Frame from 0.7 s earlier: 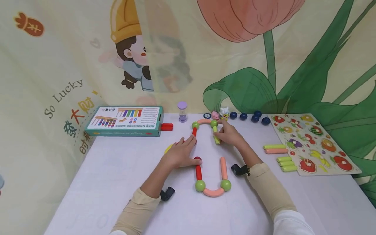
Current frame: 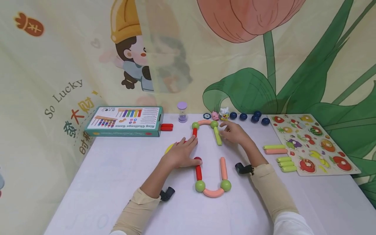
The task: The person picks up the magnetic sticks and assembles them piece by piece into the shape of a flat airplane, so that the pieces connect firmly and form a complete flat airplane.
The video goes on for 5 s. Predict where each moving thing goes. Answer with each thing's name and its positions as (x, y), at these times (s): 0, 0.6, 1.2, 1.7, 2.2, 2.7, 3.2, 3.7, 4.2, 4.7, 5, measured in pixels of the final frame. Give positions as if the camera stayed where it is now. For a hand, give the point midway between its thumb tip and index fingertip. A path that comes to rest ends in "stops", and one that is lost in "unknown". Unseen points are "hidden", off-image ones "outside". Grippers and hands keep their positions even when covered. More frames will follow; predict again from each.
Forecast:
dark blue magnetic ball: (243, 117) (234, 131) (218, 147) (215, 142) stops
dark blue magnetic ball: (266, 121) (266, 121) (266, 121) (266, 121) (266, 121) (266, 121) (242, 139) (218, 156) (222, 159) stops
long pink magnetic stick: (224, 168) (224, 168) (224, 168) (224, 168) (224, 168) (224, 168) (224, 168) (223, 177) stops
right hand: (221, 127) (229, 136) (214, 148) (212, 144) (239, 139) (260, 133) unknown

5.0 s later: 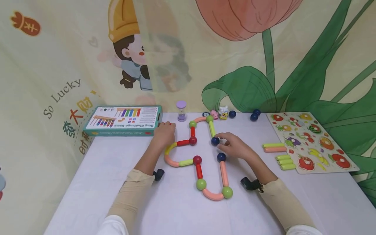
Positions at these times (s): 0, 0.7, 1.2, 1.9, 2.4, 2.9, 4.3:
short red magnetic stick: (171, 128) (183, 129) (204, 138) (204, 140) stops
left hand: (173, 133) (185, 131) (204, 140) (202, 141) (176, 121) (174, 127) (197, 149)
right hand: (216, 142) (212, 141) (213, 141) (212, 141) (216, 147) (218, 159) (267, 143)

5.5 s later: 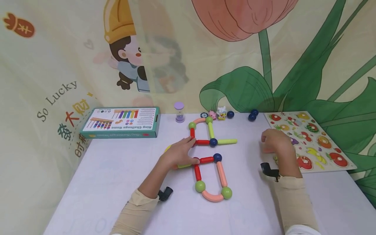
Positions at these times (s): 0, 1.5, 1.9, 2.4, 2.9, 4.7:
dark blue magnetic ball: (230, 114) (230, 114) (230, 114) (230, 114) (240, 131) (242, 139)

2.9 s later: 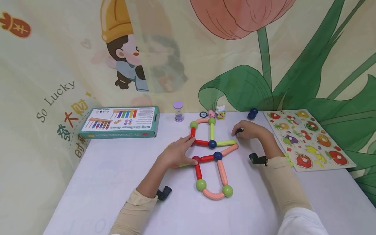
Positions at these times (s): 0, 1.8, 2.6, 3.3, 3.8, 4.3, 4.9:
dark blue magnetic ball: (239, 131) (241, 139) (238, 137) (242, 140) (240, 139) stops
short green magnetic stick: (283, 155) (283, 155) (283, 155) (283, 155) (283, 155) (283, 155) (249, 137)
right hand: (234, 134) (229, 141) (231, 145) (235, 147) (237, 141) unknown

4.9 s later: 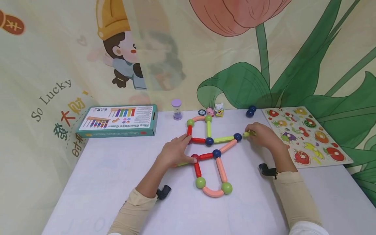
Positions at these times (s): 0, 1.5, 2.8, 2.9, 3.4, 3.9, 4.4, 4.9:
short green magnetic stick: (285, 156) (285, 156) (285, 156) (285, 156) (285, 156) (285, 156) (285, 156) (273, 149)
right hand: (247, 136) (234, 144) (233, 146) (232, 146) (245, 136) (249, 137) (276, 156) (269, 150)

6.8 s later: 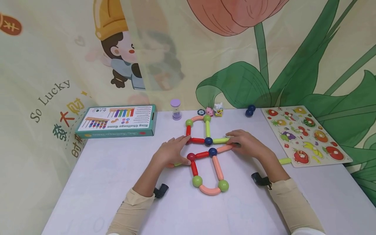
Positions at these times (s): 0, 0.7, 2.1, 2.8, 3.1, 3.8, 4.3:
short green magnetic stick: (285, 161) (285, 161) (285, 161) (285, 161) (285, 161) (285, 161) (272, 138)
dark blue magnetic ball: (249, 113) (249, 113) (253, 128) stops
dark blue magnetic ball: (251, 108) (251, 108) (251, 108) (253, 114) (263, 133) (259, 144) (259, 144)
right hand: (229, 148) (230, 147) (247, 133) (252, 118) (257, 139) (269, 151) (269, 137)

